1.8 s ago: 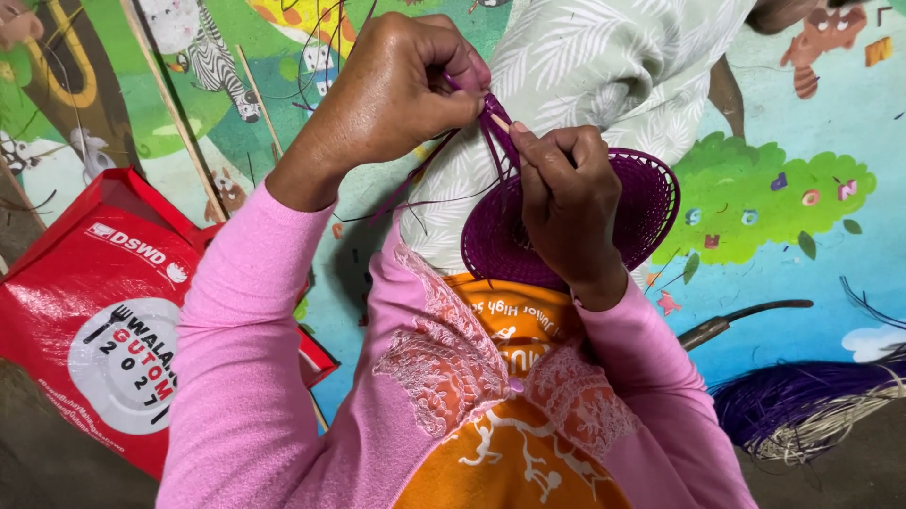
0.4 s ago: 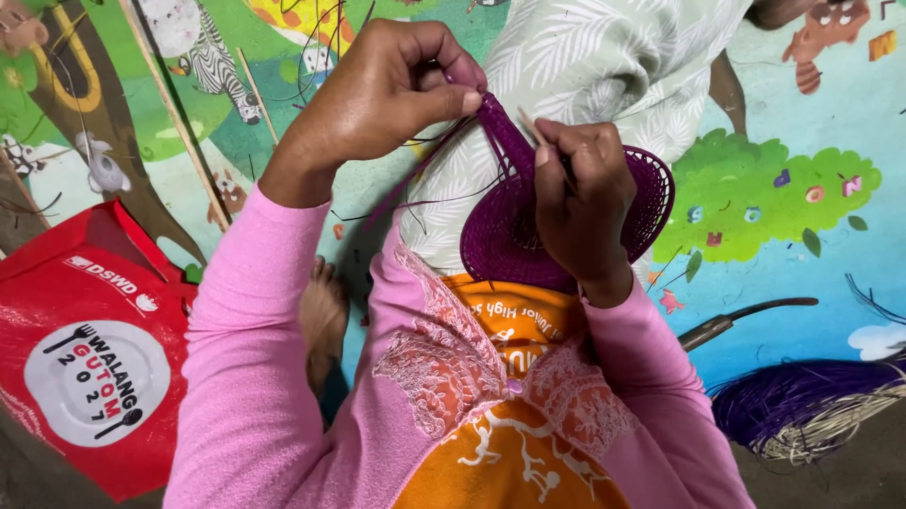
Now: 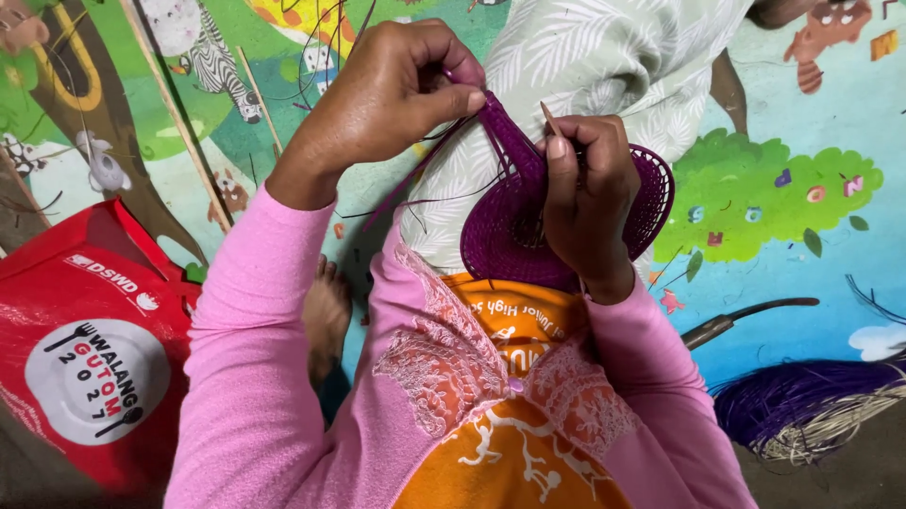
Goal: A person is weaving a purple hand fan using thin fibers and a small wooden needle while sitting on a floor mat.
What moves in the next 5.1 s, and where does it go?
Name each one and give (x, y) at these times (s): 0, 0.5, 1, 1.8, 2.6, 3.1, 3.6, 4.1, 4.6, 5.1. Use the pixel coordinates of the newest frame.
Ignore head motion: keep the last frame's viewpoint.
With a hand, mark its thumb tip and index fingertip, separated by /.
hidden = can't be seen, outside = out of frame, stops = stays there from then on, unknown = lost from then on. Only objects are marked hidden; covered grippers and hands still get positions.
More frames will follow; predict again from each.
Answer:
small wooden needle: (555, 127) (547, 127) (509, 125) stops
right hand: (565, 138)/(556, 133) (557, 138)/(550, 130) (535, 153)/(513, 117) (546, 154)/(513, 116) (541, 152)/(517, 118) (549, 152)/(521, 114) (549, 152)/(522, 114) (537, 147)/(514, 116) (533, 142)/(526, 136) (532, 136)/(525, 120)

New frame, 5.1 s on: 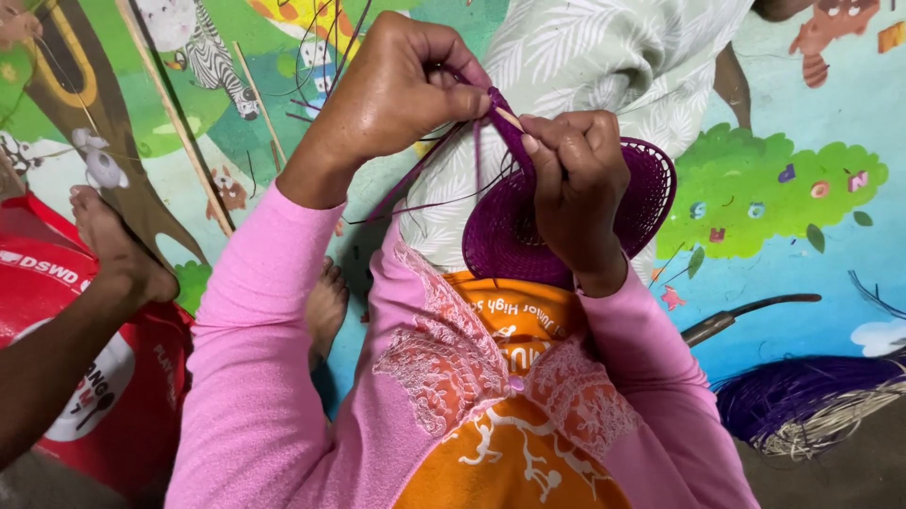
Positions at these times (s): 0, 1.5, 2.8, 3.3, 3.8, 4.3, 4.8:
left hand: (490, 102)/(484, 94) (495, 125)/(496, 124) (503, 108)/(482, 105) (463, 91)/(459, 99) (469, 91)/(472, 94) (463, 95)/(474, 92) (484, 101)/(476, 89)
right hand: (534, 133)/(527, 117) (534, 132)/(529, 130) (532, 134)/(512, 105) (528, 133)/(512, 108) (530, 134)/(512, 109) (531, 135)/(510, 109) (535, 137)/(530, 132)

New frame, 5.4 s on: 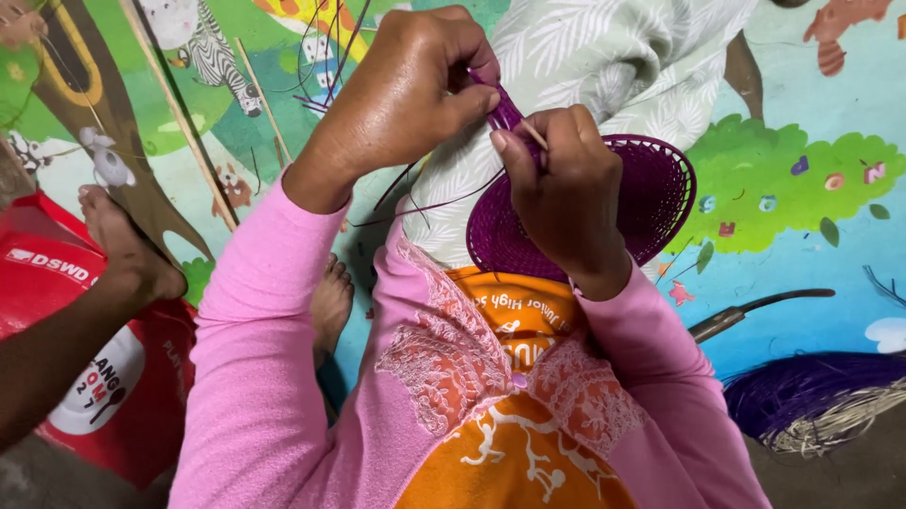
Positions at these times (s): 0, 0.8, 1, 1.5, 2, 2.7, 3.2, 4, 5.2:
purple woven hand fan: (563, 201) (567, 203) (577, 201) (520, 191) (508, 198) stops
small wooden needle: (538, 139) (551, 149) (554, 152) (562, 159) (553, 136) (540, 101) (521, 87) stops
left hand: (489, 93)/(482, 94) (500, 104)/(500, 94) (508, 134)/(499, 103) (485, 64)/(490, 42) (526, 114)/(519, 55) (507, 32)/(499, 30) (506, 33)/(492, 33) (505, 36)/(496, 36) (508, 48)/(510, 37)
right hand: (505, 132)/(528, 142) (564, 192)/(571, 211) (564, 200)/(575, 219) (508, 150)/(530, 116) (543, 177)/(553, 190) (548, 125)/(549, 89) (533, 125)/(524, 95) (530, 123)/(524, 96) (534, 111)/(527, 91)

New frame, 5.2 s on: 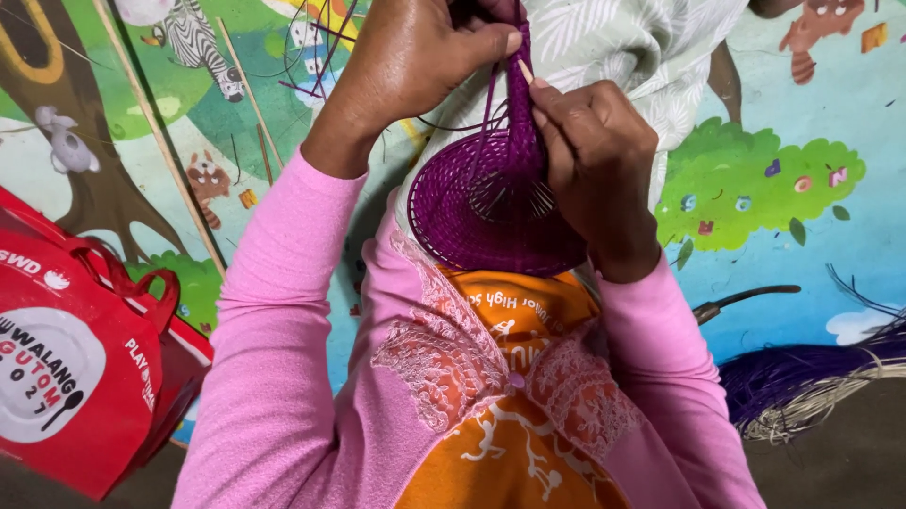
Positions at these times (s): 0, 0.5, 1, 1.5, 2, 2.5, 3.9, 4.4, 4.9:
small wooden needle: (529, 79) (531, 79) (523, 70) hidden hidden hidden (526, 81) (591, 71) (559, 67)
left hand: (515, 41)/(518, 30) (518, 38)/(524, 31) (523, 3)/(503, 72) (533, 101)/(518, 100) (518, 53)/(511, 65) (528, 79)/(508, 96) (509, 22)/(495, 37) (519, 31)/(506, 35) (523, 44)/(510, 54)
right hand: (539, 105)/(534, 85) (546, 97)/(536, 93) (531, 90)/(530, 73) (535, 91)/(531, 95) (530, 92)/(526, 80) (527, 89)/(523, 91) (540, 107)/(535, 100) (576, 102)/(567, 77) (526, 87)/(535, 79)

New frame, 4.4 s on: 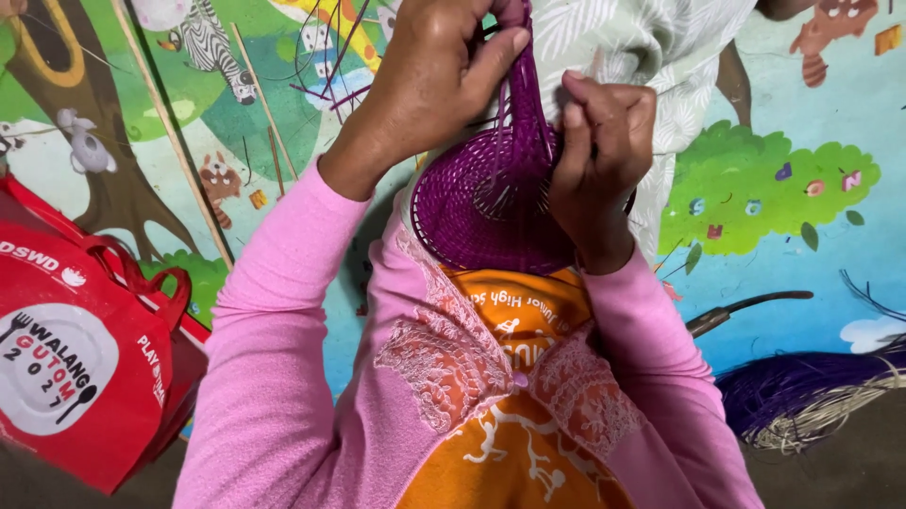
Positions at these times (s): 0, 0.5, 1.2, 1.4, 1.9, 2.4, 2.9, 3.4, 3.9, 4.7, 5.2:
purple woven hand fan: (514, 187) (515, 190) (526, 193) (512, 214) (516, 207) (516, 195) (558, 198) (531, 182) (525, 179) (523, 180) (540, 186)
small wooden needle: (596, 71) (564, 67) (598, 109) (608, 121) (592, 97) (601, 86) (609, 75) (617, 65) (600, 91) (574, 132) (599, 145)
left hand: (524, 32)/(511, 35) (528, 44)/(515, 54) (518, 13)/(544, 7) (508, 59)/(553, 33) (549, 80)/(554, 63) (530, 46)/(533, 34) (565, 95)/(572, 9) (518, 26)/(532, 18) (506, 18)/(519, 12) (534, 10)/(520, 42) unknown
right hand: (581, 101)/(573, 77) (531, 87)/(540, 79) (596, 177)/(597, 147) (527, 171)/(570, 150) (584, 128)/(590, 163) (619, 117)/(638, 74) (623, 101)/(635, 89) (606, 112)/(594, 68) (579, 100)/(584, 95) (570, 119)/(573, 145) (588, 117)/(591, 144)

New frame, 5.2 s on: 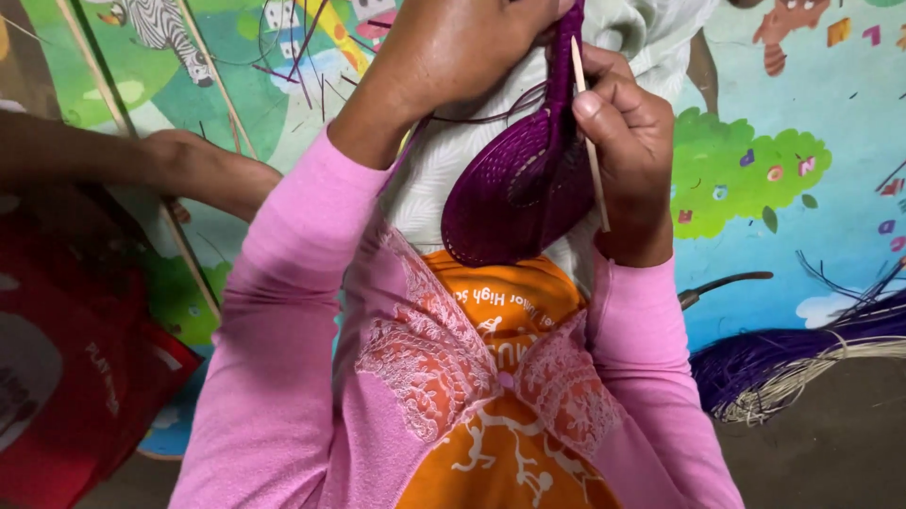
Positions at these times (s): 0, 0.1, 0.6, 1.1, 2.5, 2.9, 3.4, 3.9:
purple woven hand fan: (529, 173) (530, 172) (529, 175) (520, 177) (519, 182) (522, 185) (523, 187) (520, 194)
small wooden needle: (589, 130) (590, 131) (590, 132) (565, 80) (573, 64) (584, 70) (576, 85) (569, 99)
right hand: (578, 101)/(580, 129) (579, 102)/(584, 131) (576, 97)/(592, 133) (567, 81)/(575, 105) (577, 68)/(583, 103) (584, 75)/(588, 106) (583, 95)/(580, 117) (576, 104)/(577, 124)

